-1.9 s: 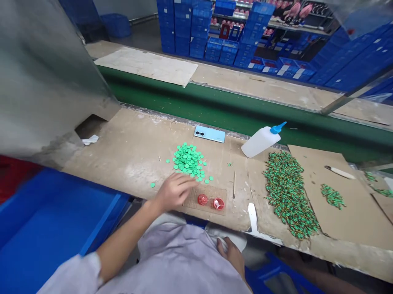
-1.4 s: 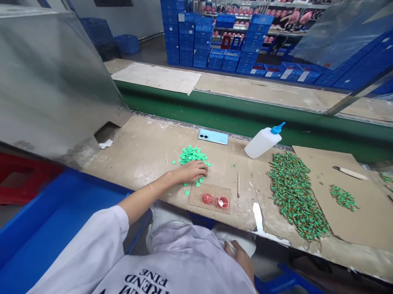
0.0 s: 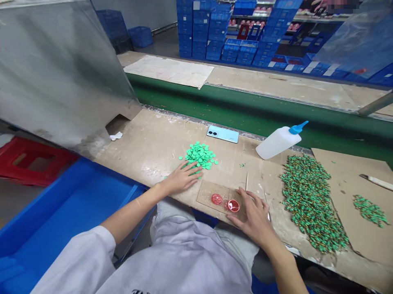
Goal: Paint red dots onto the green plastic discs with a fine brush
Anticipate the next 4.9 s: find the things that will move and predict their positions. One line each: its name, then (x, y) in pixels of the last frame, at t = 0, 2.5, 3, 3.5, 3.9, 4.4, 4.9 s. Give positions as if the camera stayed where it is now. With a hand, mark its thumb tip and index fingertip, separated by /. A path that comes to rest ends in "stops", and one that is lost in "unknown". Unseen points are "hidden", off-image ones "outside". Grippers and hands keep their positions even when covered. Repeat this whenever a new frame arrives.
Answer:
thin wooden paintbrush: (247, 182) hidden hidden hidden (270, 214) (276, 227) (291, 224)
green plastic disc: hidden hidden hidden hidden (175, 186) (254, 281) (299, 210)

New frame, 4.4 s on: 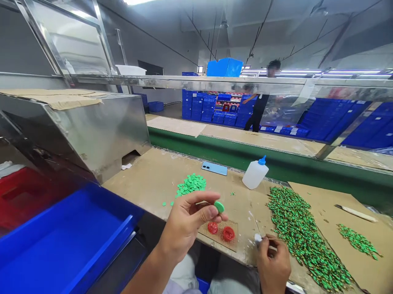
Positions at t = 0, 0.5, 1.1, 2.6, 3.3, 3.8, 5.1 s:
thin wooden paintbrush: (265, 243) (277, 246) (263, 237) (249, 233) (250, 233) (256, 190) (239, 194)
green plastic disc: (219, 207) (257, 197) hidden (222, 197) (222, 198) (225, 205) (226, 205)
left hand: (221, 208)/(218, 199) (260, 196)/(256, 195) (223, 199)/(227, 200) (221, 199)/(222, 199) (221, 200)/(222, 198) (225, 207)/(226, 204) (224, 207)/(226, 205)
right hand: (264, 238)/(265, 238) (266, 241)/(267, 241) (255, 239)/(255, 232) (241, 234)/(238, 228) (242, 236)/(240, 229) (255, 189)/(256, 189) (234, 198)/(234, 194)

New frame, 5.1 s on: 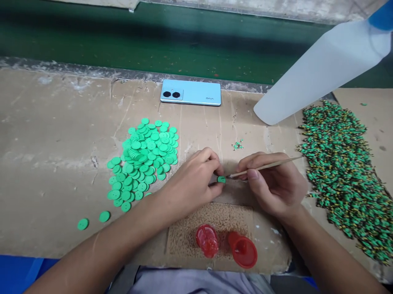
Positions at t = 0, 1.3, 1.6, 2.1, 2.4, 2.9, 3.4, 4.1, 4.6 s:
thin wooden paintbrush: (265, 167) outside (307, 290) outside outside (305, 247) (306, 244) (333, 219) (272, 191)
right hand: (245, 174)/(249, 171) outside (272, 271)/(278, 283) (279, 274)/(288, 286) (307, 274)/(333, 288) (286, 242)/(294, 242) (291, 242)/(300, 243) (322, 218)/(328, 218) (269, 192)/(268, 194)

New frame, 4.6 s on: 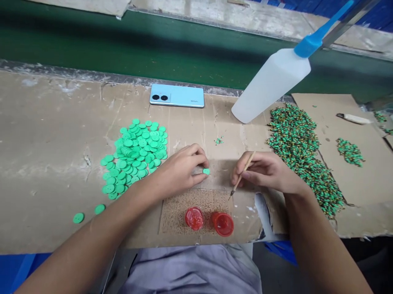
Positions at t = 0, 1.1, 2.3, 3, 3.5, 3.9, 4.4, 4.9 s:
thin wooden paintbrush: (243, 174) (234, 155) (231, 155) (240, 162) (236, 161) (234, 160) (240, 163) (233, 161)
right hand: (240, 175)/(240, 177) (231, 155)/(232, 157) (227, 158)/(228, 160) (235, 164)/(235, 164) (226, 165)/(226, 165) (225, 165)/(225, 164) (226, 168)/(227, 170) (223, 165)/(225, 167)

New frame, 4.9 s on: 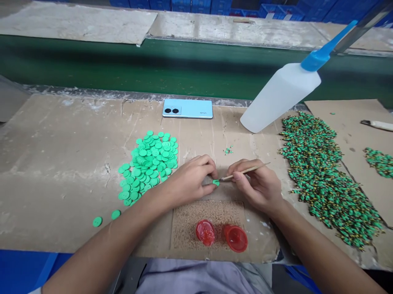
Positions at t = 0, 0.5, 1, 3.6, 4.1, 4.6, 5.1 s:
thin wooden paintbrush: (243, 171) (240, 175) (240, 177) hidden (267, 151) (263, 152) (261, 150)
right hand: (233, 176)/(235, 177) (231, 178)/(230, 181) (231, 181)/(228, 184) unknown

